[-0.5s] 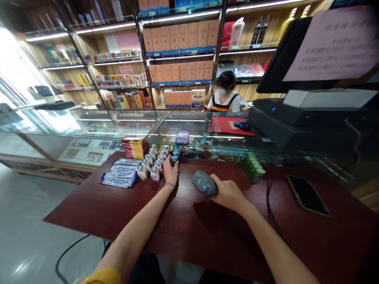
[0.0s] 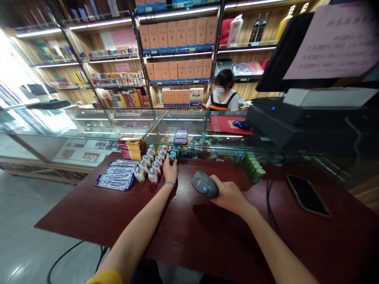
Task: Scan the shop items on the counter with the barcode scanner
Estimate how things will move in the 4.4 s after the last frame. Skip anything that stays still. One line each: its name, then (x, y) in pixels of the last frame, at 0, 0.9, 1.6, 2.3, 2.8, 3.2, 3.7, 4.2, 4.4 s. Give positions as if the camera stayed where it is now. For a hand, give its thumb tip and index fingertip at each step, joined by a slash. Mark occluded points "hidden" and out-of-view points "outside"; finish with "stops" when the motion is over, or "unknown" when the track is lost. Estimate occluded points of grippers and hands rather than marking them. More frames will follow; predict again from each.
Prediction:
gray handheld barcode scanner: (205, 185) hidden (302, 159) (299, 159) (235, 165) (197, 195) (201, 189) (205, 186) (205, 185)
small blue gum pack: hidden hidden (241, 155) (236, 157) (179, 169) (170, 170) (170, 166) (170, 164) (171, 162)
left hand: (176, 160)/(171, 152) (180, 161)/(170, 149) (237, 161)/(241, 150) (238, 160)/(238, 156) (177, 166)/(177, 158) (168, 166)/(168, 158) (173, 168)/(168, 158) (174, 166)/(168, 160) (176, 164)/(167, 156)

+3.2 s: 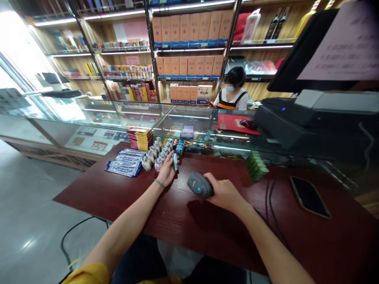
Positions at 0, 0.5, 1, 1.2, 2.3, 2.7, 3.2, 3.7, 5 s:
gray handheld barcode scanner: (200, 185) (204, 181) (208, 178) (209, 177) (297, 156) (329, 163) (307, 160) (214, 176) (224, 170)
small green gum pack: (261, 173) (261, 173) (261, 173) (261, 173) (261, 173) (262, 170) (233, 165) (188, 162) (193, 148)
left hand: (173, 158)/(174, 150) (179, 159)/(174, 150) (180, 158)/(174, 152) (181, 156)/(174, 148) (234, 169)/(237, 158) (260, 177)/(266, 167) (233, 167)/(231, 161) (188, 156)/(188, 151) (197, 151)/(193, 145)
right hand: (207, 193)/(204, 180) (210, 190)/(209, 180) (212, 186)/(213, 177) (212, 186)/(213, 177) (287, 163)/(292, 163) (309, 166)/(315, 173) (289, 165)/(297, 168) (220, 184)/(220, 171) (226, 179)/(228, 170)

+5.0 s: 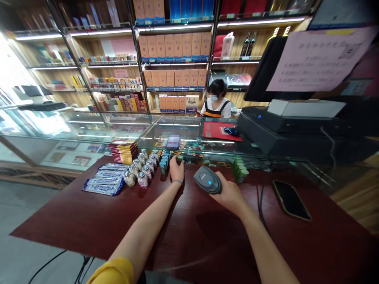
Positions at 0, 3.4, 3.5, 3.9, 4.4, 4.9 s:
gray handheld barcode scanner: (207, 180) (197, 190) (197, 190) (201, 186) (205, 182) (210, 179)
small green gum pack: (243, 175) (178, 171) (178, 170) (176, 171) (177, 167) (178, 160)
left hand: (183, 161)/(179, 155) (177, 165)/(178, 161) (176, 165)/(177, 161) (179, 166)/(177, 161) (181, 169)/(177, 163) (182, 161)/(176, 159)
right hand: (210, 190)/(211, 180) (202, 200)/(201, 189) (202, 199)/(201, 187) (204, 195)/(205, 184) unknown

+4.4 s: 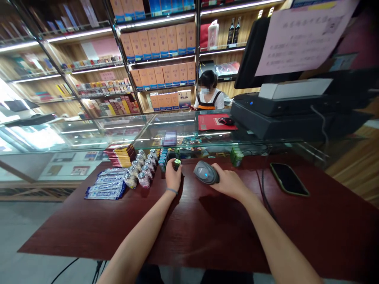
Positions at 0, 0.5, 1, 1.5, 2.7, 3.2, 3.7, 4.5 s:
gray handheld barcode scanner: (205, 174) (210, 170) (212, 169) (222, 160) (275, 150) (242, 153) (226, 162) (203, 176)
small green gum pack: (176, 164) (177, 156) stops
small green gum pack: (238, 159) (238, 159) (238, 159) hidden (240, 164) (189, 170) (175, 168) (175, 167)
left hand: (181, 165)/(176, 160) (181, 158)/(175, 156) (180, 157)/(174, 153) (182, 157)/(174, 150) (241, 167)/(241, 163) (188, 166)/(186, 159) (173, 161)/(174, 157) (177, 164)/(174, 158)

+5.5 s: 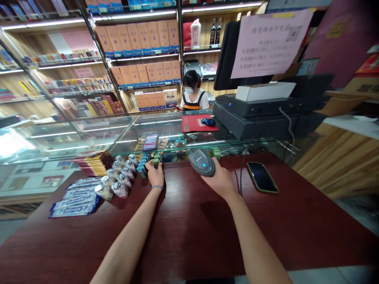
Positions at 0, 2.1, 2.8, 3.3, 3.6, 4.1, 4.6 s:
gray handheld barcode scanner: (202, 163) (241, 152) (178, 185) (176, 192) (179, 185) (186, 177) (192, 173)
small green gum pack: hidden (207, 164) (154, 176) (153, 175) (153, 171) (155, 171) (155, 166)
left hand: (161, 163)/(153, 161) (204, 164)/(200, 161) (152, 169)/(154, 164) (151, 169)/(154, 164) (157, 172)/(153, 165) (161, 171)/(153, 169) (160, 167)/(153, 166)
right hand: (202, 173)/(206, 165) (232, 159)/(237, 158) (184, 194)/(182, 179) (182, 200)/(180, 190) (183, 195)/(181, 184) (188, 187)/(188, 176) (193, 183)/(195, 174)

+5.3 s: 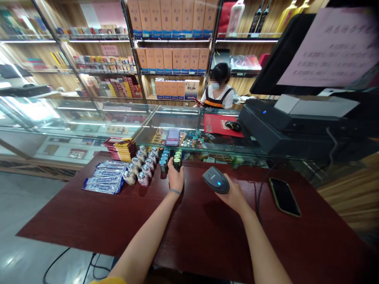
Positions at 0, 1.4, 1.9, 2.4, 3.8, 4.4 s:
gray handheld barcode scanner: (216, 181) (278, 175) hidden hidden (204, 186) (217, 176)
small green gum pack: (237, 162) (239, 166) (189, 175) (170, 173) (176, 164) (177, 167)
left hand: (183, 166)/(173, 158) (239, 169)/(242, 165) (190, 173)/(188, 164) (168, 169)/(169, 161) (176, 168)/(173, 159) (182, 174)/(181, 165)
right hand: (216, 190)/(217, 181) (265, 180)/(269, 181) unknown

